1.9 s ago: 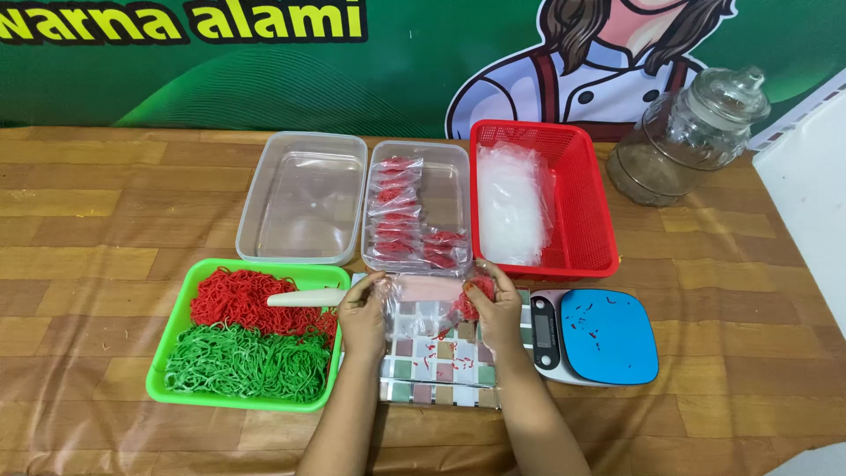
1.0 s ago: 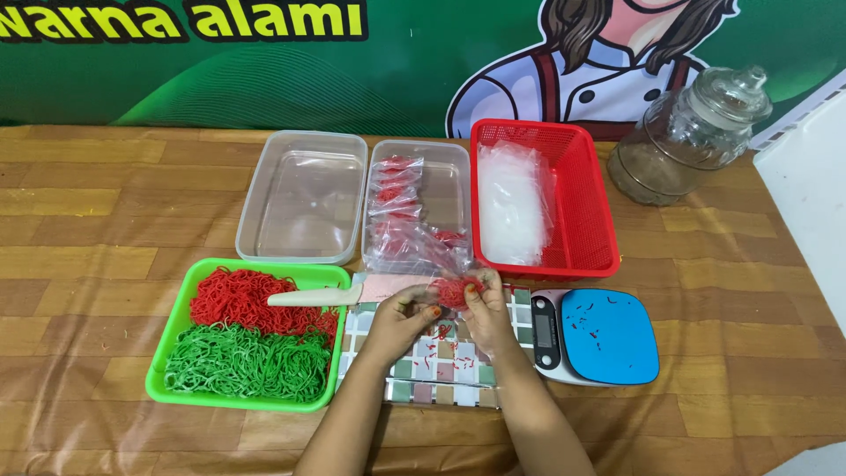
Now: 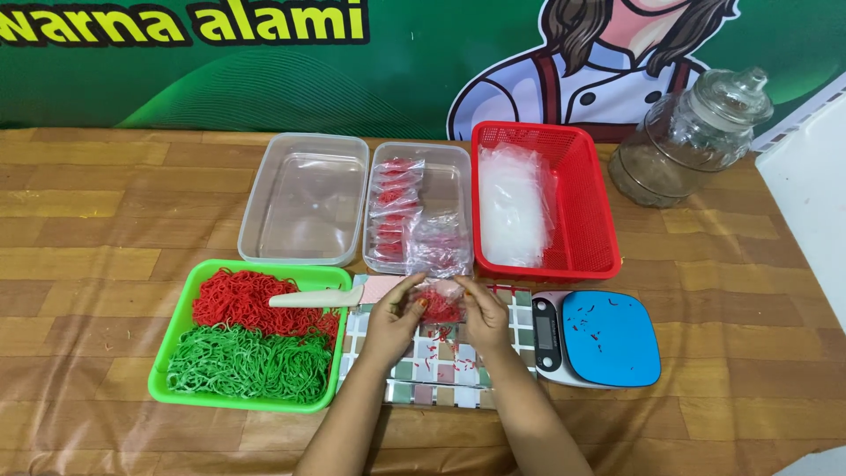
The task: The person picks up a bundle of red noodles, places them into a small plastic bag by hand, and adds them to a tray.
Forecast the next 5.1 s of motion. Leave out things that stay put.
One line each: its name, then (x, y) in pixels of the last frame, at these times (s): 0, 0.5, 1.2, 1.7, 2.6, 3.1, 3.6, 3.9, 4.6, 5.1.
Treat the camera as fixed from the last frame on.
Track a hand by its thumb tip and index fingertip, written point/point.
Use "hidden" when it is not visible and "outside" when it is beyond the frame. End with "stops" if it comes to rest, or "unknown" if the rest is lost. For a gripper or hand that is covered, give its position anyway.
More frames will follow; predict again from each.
small plastic bag of red noodles: (438, 291) (434, 303) (437, 305) (432, 307) (468, 277) (453, 215) (442, 220) (440, 222) (447, 225) (447, 225)
left hand: (427, 304)/(423, 272) (418, 298)/(421, 284) (437, 317)/(409, 268) (442, 317)/(425, 298) (384, 298)/(389, 279) (372, 300)/(375, 281) stops
right hand: (465, 293)/(455, 278) (455, 295)/(459, 298) (454, 302)/(456, 299) (461, 298)/(462, 295) (458, 296)/(468, 279) (458, 230)/(461, 202) (455, 229)/(442, 223) (449, 226)/(437, 217) (436, 283)/(433, 274) (431, 307)/(435, 283)

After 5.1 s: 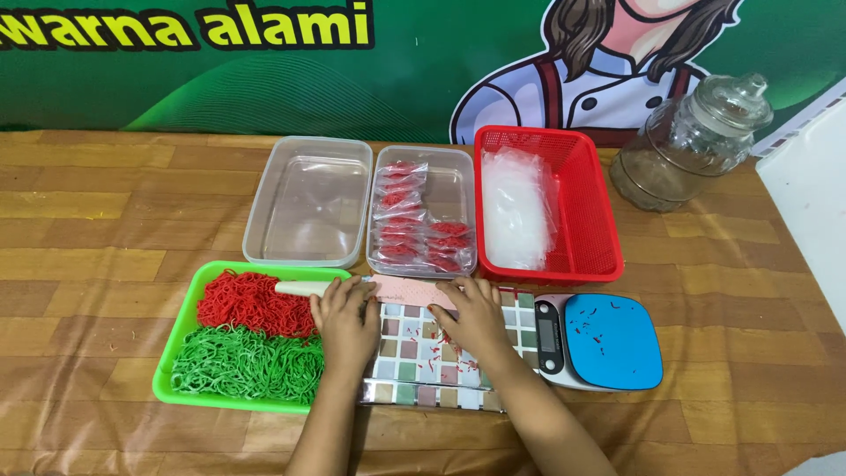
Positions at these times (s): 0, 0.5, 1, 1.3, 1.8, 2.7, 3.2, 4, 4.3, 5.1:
pink knife with cream handle: (374, 288) (374, 288) (374, 288) (374, 288) (374, 288) (374, 288) (373, 286) (354, 300) (359, 302) (342, 341)
bundle of red noodles: hidden hidden hidden (303, 312) (376, 319) (401, 322) stops
left hand: (375, 302)/(376, 288) (321, 321)/(282, 294) (308, 312)/(298, 305) (334, 313)/(328, 303) (392, 334)/(398, 307) (367, 326)/(382, 309) (360, 312)/(371, 295) (359, 305)/(376, 293) (363, 303)/(376, 295) (346, 328)/(335, 288)
right hand: (433, 310)/(437, 286) (433, 309)/(438, 286) (434, 309)/(438, 286) (435, 309)/(438, 285) (435, 308)/(436, 285) (431, 317)/(426, 315) (455, 306)/(446, 305) (437, 298)/(420, 289) (449, 287)/(462, 258) (384, 351)/(388, 293)

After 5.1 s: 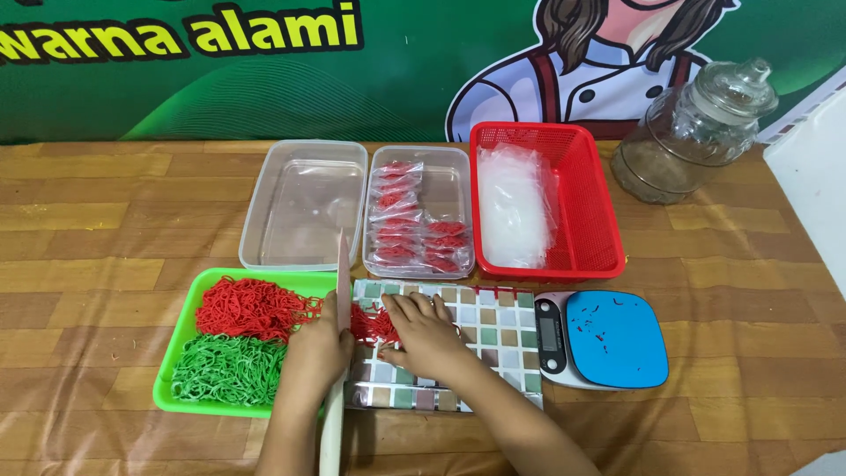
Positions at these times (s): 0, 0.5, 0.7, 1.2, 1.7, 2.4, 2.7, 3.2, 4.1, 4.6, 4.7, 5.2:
pink knife with cream handle: (340, 346) (350, 351) (350, 352) (347, 351) (351, 350) (349, 350) (347, 334) (357, 301) (383, 289) stops
bundle of red noodles: (398, 327) (412, 326) (412, 326) (412, 325) (413, 326) (413, 328) (414, 328) (424, 336) (422, 334) (430, 327) (434, 327) (437, 335)
left hand: (342, 333)/(331, 293) (353, 345)/(350, 311) (353, 345)/(351, 309) (348, 348)/(344, 306) (350, 337)/(348, 304) (354, 343)/(345, 301) (353, 329)/(340, 285) (374, 313)/(398, 290) (371, 322)/(333, 299) (318, 315)/(300, 299) (328, 312)/(311, 293) (423, 315)/(424, 308)
right hand: (381, 356)/(385, 296) (369, 331)/(364, 318) (369, 329)/(364, 317) (367, 329)/(365, 318) (374, 329)/(361, 318) (375, 329)/(366, 310) (376, 327)/(380, 321) (398, 354)/(407, 327) (409, 343)/(410, 324) (428, 327)/(431, 318) (432, 324)/(440, 314) (441, 313)/(438, 295)

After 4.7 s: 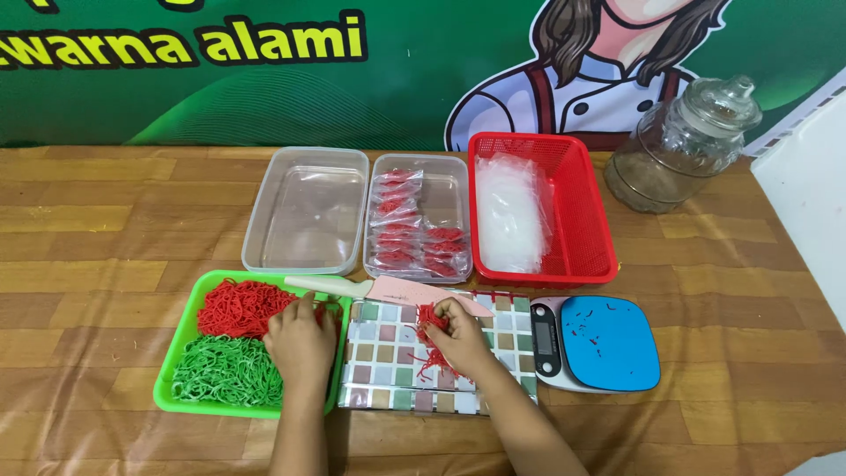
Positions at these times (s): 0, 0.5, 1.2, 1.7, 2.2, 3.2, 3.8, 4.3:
bundle of red noodles: (432, 329) (435, 337) (440, 345) stops
left hand: (328, 315)/(311, 296) (421, 317)/(423, 311) (427, 325)/(429, 311) stops
right hand: (430, 327)/(438, 317) (438, 316)/(436, 298) (429, 325)/(426, 316) (437, 318)/(430, 307) (441, 333)/(439, 298) (434, 328)/(430, 307) (436, 323)/(435, 301) (436, 324)/(437, 301)

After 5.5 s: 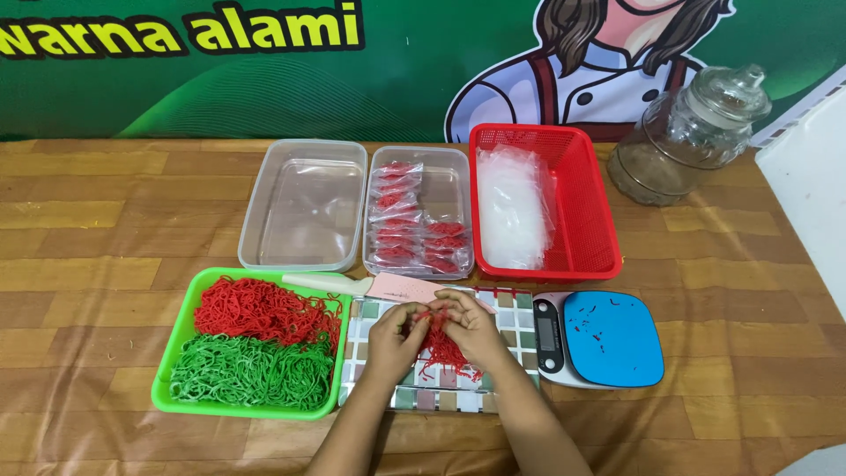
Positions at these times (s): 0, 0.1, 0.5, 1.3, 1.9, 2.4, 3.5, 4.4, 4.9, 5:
bundle of red noodles: (442, 342) (442, 343) (442, 342) (440, 341) (441, 341) (443, 340) (438, 328) (429, 327) stops
left hand: (428, 321)/(427, 310) (429, 321)/(426, 312) (422, 318)/(428, 305) (423, 319)/(425, 302) (424, 317)/(426, 311) (442, 341)/(439, 321) (421, 316)/(416, 296) (407, 311)/(402, 304) (427, 330)/(420, 296) (436, 333)/(434, 308)
right hand: (441, 325)/(438, 293) (439, 324)/(439, 293) (444, 309)/(440, 294) (436, 321)/(437, 300) (444, 310)/(442, 301) (444, 309)/(451, 292) (450, 311)/(447, 299) (445, 330)/(445, 313) (439, 318)/(442, 301) (442, 314)/(442, 302)

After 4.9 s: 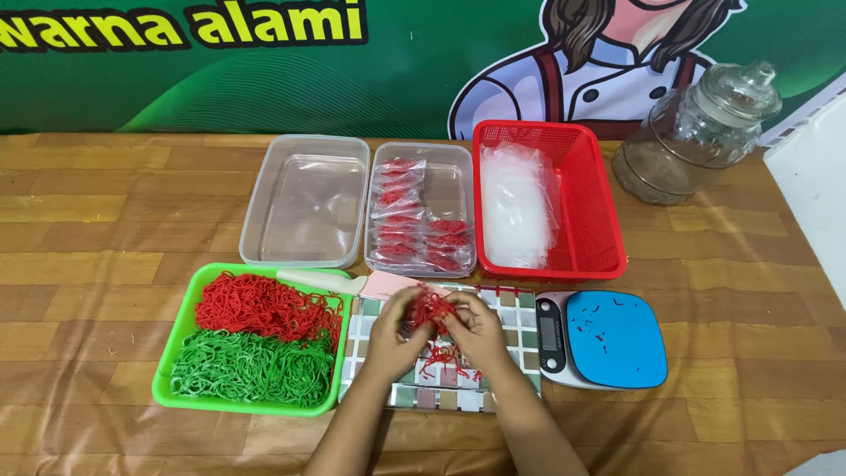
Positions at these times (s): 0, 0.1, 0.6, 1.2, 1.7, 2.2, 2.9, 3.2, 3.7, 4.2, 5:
left hand: (429, 327)/(422, 293) (438, 331)/(436, 306) (418, 308)/(418, 304) (436, 326)/(431, 300) (406, 305)/(413, 302) (407, 309)/(405, 299) (423, 314)/(423, 309) (410, 307)/(414, 299) (422, 314)/(425, 307) (429, 318)/(430, 299) (420, 314)/(431, 304)
right hand: (442, 316)/(444, 299) (445, 312)/(444, 300) (450, 317)/(454, 297) (447, 319)/(455, 295) (463, 302)/(465, 300) (434, 331)/(428, 313) (451, 308)/(450, 301) (460, 309)/(462, 300) (437, 320)/(447, 295) (438, 318)/(436, 302) (451, 327)/(437, 303)

